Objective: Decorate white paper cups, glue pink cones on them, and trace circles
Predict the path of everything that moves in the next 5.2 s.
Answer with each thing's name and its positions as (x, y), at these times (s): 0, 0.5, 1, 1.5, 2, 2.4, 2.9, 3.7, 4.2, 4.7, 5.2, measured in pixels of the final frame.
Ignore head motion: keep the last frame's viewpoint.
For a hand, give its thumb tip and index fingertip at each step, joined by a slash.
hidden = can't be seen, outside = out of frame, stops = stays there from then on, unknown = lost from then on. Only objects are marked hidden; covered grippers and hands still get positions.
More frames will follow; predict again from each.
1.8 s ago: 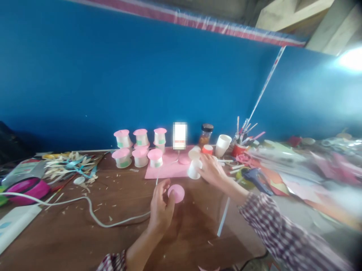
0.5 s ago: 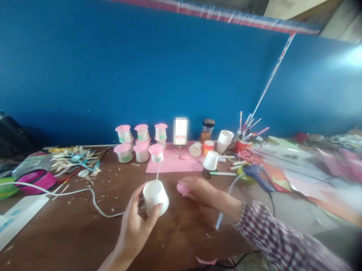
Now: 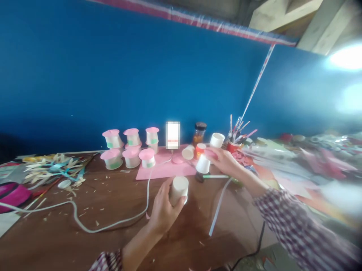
pink paper cone: (210, 154) (208, 158) (229, 170) stops
blue hot glue gun: (247, 177) (247, 177) (247, 177) (247, 177) (247, 172) (250, 173) (257, 172) (208, 189) (205, 188) (206, 190) (208, 191)
left hand: (181, 196)/(173, 178) (180, 200)/(174, 182) (181, 201)/(175, 183) (182, 200)/(175, 183) (184, 202)/(177, 184) (183, 201)/(176, 184) (180, 198)/(172, 181) stops
right hand: (208, 156)/(205, 149) (205, 160)/(202, 152) (224, 161)/(221, 151) (233, 155)/(233, 159) (244, 180)/(252, 175) (254, 183)/(256, 182) (261, 184)/(256, 189) (211, 202)/(207, 204) (208, 201)/(208, 206) (208, 203)/(213, 215) (207, 209)/(218, 217)

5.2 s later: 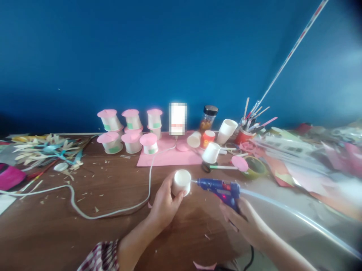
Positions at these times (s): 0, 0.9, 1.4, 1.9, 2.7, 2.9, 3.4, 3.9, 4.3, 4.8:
white paper cup: (182, 182) (182, 182) (182, 182) (182, 182) (182, 183) (182, 183) (183, 184) (187, 189) (185, 191) (184, 192)
pink paper cone: (240, 163) (240, 163) (240, 163) (240, 163) (240, 163) (240, 163) (235, 154) (187, 173) (188, 180) (188, 182)
blue hot glue gun: (223, 190) (224, 193) (233, 194) (268, 163) (263, 168) stops
left hand: (182, 190)/(177, 172) (182, 189)/(176, 173) (182, 189)/(175, 172) (184, 188)/(175, 172) (184, 188)/(175, 173) (184, 188)/(176, 172) (184, 190)/(180, 173) (188, 198)/(176, 167) (186, 196)/(176, 167) (186, 194)/(180, 170)
right hand: (217, 206)/(228, 214) (218, 205)/(225, 218) (226, 207)/(230, 218) (260, 171)/(268, 163) (273, 169)/(278, 158) (259, 159)/(256, 157) (243, 152)/(241, 152) (198, 172)/(193, 171) (204, 185)/(196, 183) (202, 192)/(195, 189)

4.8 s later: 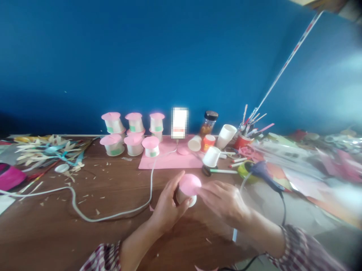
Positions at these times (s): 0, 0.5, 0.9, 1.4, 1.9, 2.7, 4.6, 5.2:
white paper cup: (186, 195) (185, 195) (185, 195) (186, 195) (185, 196) (171, 178) (106, 134) (108, 133)
pink paper cone: (190, 184) (190, 184) (190, 184) (191, 186) (188, 191) (170, 164) (102, 121) (104, 123)
left hand: (188, 197)/(182, 173) (188, 197)/(181, 172) (188, 197)/(179, 171) (191, 199)/(178, 170) (194, 202)/(177, 171) (174, 181)/(152, 163) (197, 208)/(196, 195) (192, 205)/(194, 200)
right hand: (204, 195)/(198, 192) (203, 195)/(197, 192) (201, 198)/(196, 193) (195, 193)/(188, 175) (184, 211)/(179, 179) (172, 185)/(171, 169) (107, 137)/(112, 132) (238, 168)/(233, 165)

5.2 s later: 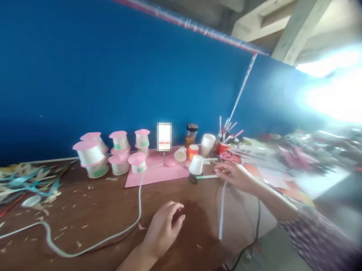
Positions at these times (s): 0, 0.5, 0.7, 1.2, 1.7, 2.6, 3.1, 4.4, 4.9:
blue hot glue gun: (240, 173) (240, 173) (240, 173) (240, 173) (240, 173) (240, 173) (240, 173) (242, 162) (224, 167)
white paper cup: (196, 165) (196, 165) (196, 165) (198, 162) (196, 164) (180, 183) (180, 182) (173, 188) (173, 188)
left hand: (181, 215)/(183, 209) (184, 214)/(184, 207) (186, 206)/(186, 200) (206, 169)/(199, 154) (200, 166)/(197, 155) (176, 192)/(175, 178) (176, 192)/(175, 178) (175, 193)/(169, 179) (176, 193)/(169, 179)
right hand: (217, 172)/(213, 170) (255, 179)/(249, 175) (257, 184)/(251, 180) (255, 206)/(248, 202) (256, 202)/(248, 197) (244, 180)/(244, 173) (243, 182)/(246, 179) (240, 176)/(242, 171) (225, 178)/(226, 185)

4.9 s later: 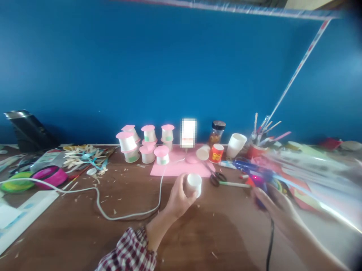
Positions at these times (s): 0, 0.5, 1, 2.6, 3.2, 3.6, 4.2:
blue hot glue gun: (256, 175) (239, 182) (231, 181) (232, 185) (246, 184) (285, 177) (267, 177)
right hand: (255, 187)/(256, 196) (247, 189)/(244, 204) (239, 190)/(232, 196) (239, 195)/(242, 216) (255, 195)/(258, 213) (290, 191)/(291, 179) (264, 178)/(265, 167)

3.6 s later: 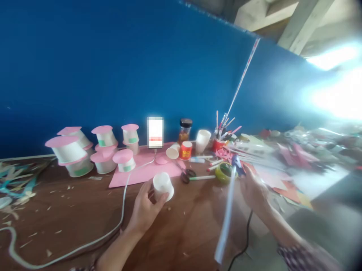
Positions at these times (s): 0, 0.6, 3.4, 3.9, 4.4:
blue hot glue gun: (238, 166) (224, 169) (222, 175) stops
white paper cup: (163, 186) (161, 191) (153, 199) (155, 201) (156, 201)
pink paper cone: (162, 159) (162, 159) hidden (153, 186) (154, 186)
left hand: (167, 192)/(158, 178) (163, 198)/(156, 182) (157, 199)/(153, 183) (149, 190)/(155, 185) (151, 190)/(154, 183)
right hand: (242, 176)/(242, 165) (223, 169)/(224, 158) unknown

